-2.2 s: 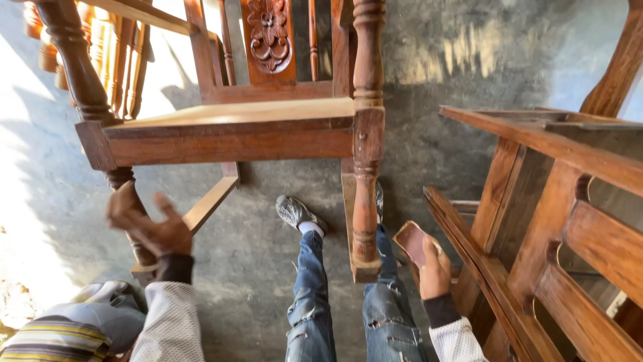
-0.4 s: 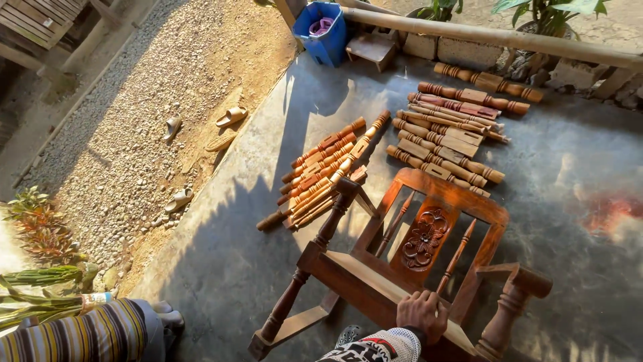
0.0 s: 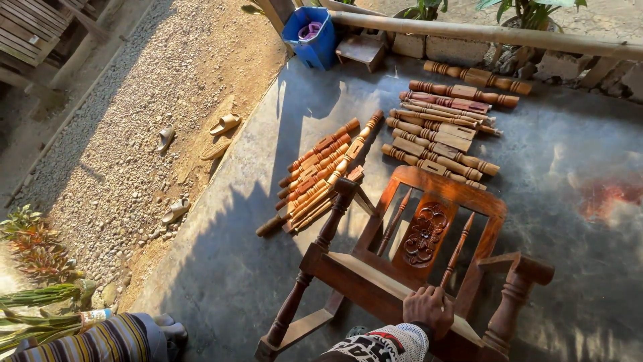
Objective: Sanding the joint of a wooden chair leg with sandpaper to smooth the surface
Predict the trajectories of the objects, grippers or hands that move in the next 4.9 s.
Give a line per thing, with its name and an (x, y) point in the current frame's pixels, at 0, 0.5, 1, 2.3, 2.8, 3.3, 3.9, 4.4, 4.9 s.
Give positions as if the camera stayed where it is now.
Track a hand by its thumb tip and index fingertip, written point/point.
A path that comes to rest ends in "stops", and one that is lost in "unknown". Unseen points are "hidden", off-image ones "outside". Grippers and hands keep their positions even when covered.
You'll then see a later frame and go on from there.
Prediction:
carved wooden rocking chair: (400, 292) (399, 289) (401, 287) (424, 264) (428, 266) (429, 264) (433, 265) stops
folded reddish-brown sandpaper: hidden hidden hidden (442, 352) (440, 351) (456, 356) (446, 361) (439, 353) (441, 348)
left hand: (445, 298)/(439, 300) (443, 297)/(438, 298) (443, 296)/(438, 300) (430, 260)/(427, 264) (432, 265)/(431, 268) stops

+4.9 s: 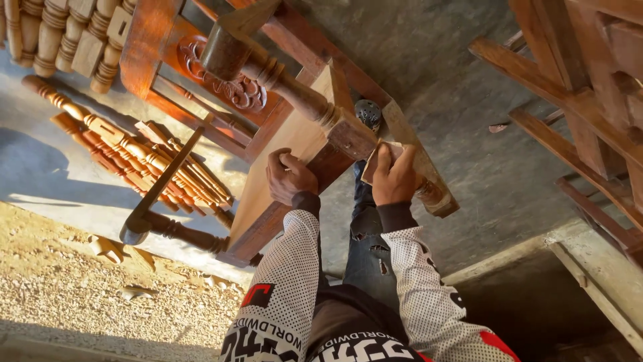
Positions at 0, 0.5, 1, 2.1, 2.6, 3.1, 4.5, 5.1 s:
carved wooden rocking chair: (293, 143) (293, 149) (302, 146) (266, 176) (261, 176) (263, 180) (287, 156) (297, 154)
folded reddish-brown sandpaper: (382, 161) (384, 159) (360, 194) (388, 131) (393, 142) (388, 131) (380, 165) (372, 164)
right hand: (383, 146)/(397, 145) (380, 143)/(393, 146) (355, 178)/(364, 180) (375, 121)/(388, 123) (378, 132)/(391, 133) (373, 123)/(382, 128) (375, 149)/(387, 153) (368, 158)/(372, 167)

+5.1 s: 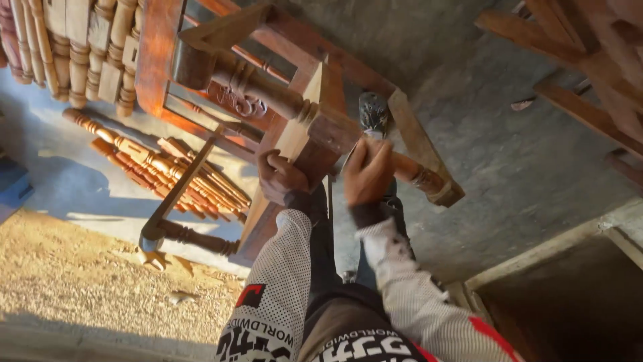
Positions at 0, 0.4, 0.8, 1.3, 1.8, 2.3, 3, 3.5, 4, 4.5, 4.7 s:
carved wooden rocking chair: (291, 151) (293, 151) (286, 157) (269, 183) (255, 207) stops
folded reddish-brown sandpaper: (364, 152) (376, 186) (398, 190) (398, 187) (379, 193) (376, 156) (392, 144) (390, 145) (388, 147) (366, 160) (364, 159)
left hand: (270, 160)/(279, 159) (265, 159)/(276, 157) (267, 157)/(274, 156) (267, 152)/(267, 149) (367, 182)/(383, 189) (349, 164)/(358, 157) (373, 168)/(377, 166) (380, 163)/(384, 150) (377, 166)/(383, 162) (351, 165)/(356, 170) (353, 161)/(355, 165)
right hand: (358, 145)/(364, 155) (361, 183)/(373, 175) (399, 179)/(400, 171) (389, 185)/(390, 178) (373, 183)/(367, 184) (383, 133)/(389, 128) (400, 135)/(413, 129) unknown

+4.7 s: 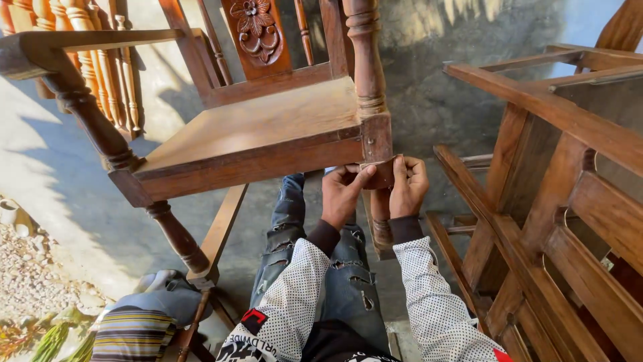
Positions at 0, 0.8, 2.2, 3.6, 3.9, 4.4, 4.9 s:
folded reddish-brown sandpaper: (380, 174) (387, 172) (391, 174) (381, 188) (386, 189) stops
left hand: (373, 169)/(367, 172) (378, 167)/(372, 171) (382, 169)/(373, 169) (359, 173)/(362, 169) (370, 168)/(373, 165) (374, 170)/(374, 167) (369, 167)/(371, 167)
right hand: (399, 157)/(394, 164) (406, 148)/(402, 158) (411, 154)/(408, 166) (396, 180)/(396, 185) (386, 179)/(393, 195) (385, 179)/(395, 191) (389, 181)/(399, 190)

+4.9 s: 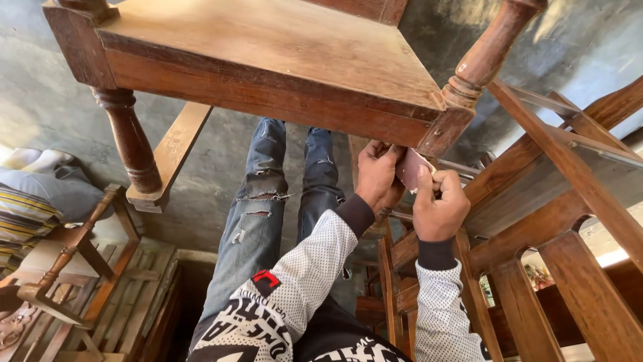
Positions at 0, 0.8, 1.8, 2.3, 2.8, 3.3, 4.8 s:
folded reddish-brown sandpaper: (414, 170) (408, 169) (414, 175) (404, 173) (407, 171) (417, 170) (438, 198)
left hand: (399, 141)/(399, 141) (392, 148)/(390, 144) (392, 149)/(392, 150) (389, 144)/(390, 148) (390, 153)/(388, 148) (394, 146)/(395, 149) (401, 176)/(404, 174)
right hand: (422, 166)/(428, 179) (409, 167)/(416, 180) (419, 169)/(425, 182) (408, 166)/(415, 180) (412, 169)/(418, 183) (425, 167)/(431, 179) (458, 193)/(454, 203)

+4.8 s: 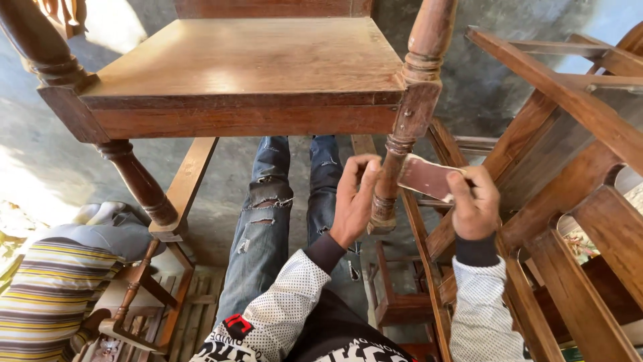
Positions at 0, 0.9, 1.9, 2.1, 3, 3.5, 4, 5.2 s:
carved wooden rocking chair: (261, 58) (261, 58) (261, 58) (261, 58) (261, 58) (273, 1) outside outside
folded reddish-brown sandpaper: (427, 178) (405, 136) (405, 120) (402, 120) (419, 110) (417, 106) (417, 105) (407, 107)
left hand: (375, 164)/(381, 160) (410, 135)/(401, 144) (414, 124)/(403, 138) (413, 125)/(397, 141) outside outside outside outside
right hand: (446, 169)/(445, 180) (425, 114)/(414, 121) (421, 116)/(416, 109) (415, 115)/(415, 110) (408, 112)/(433, 103) (408, 116)/(426, 95) (428, 117)/(419, 87) (412, 115)/(395, 93)

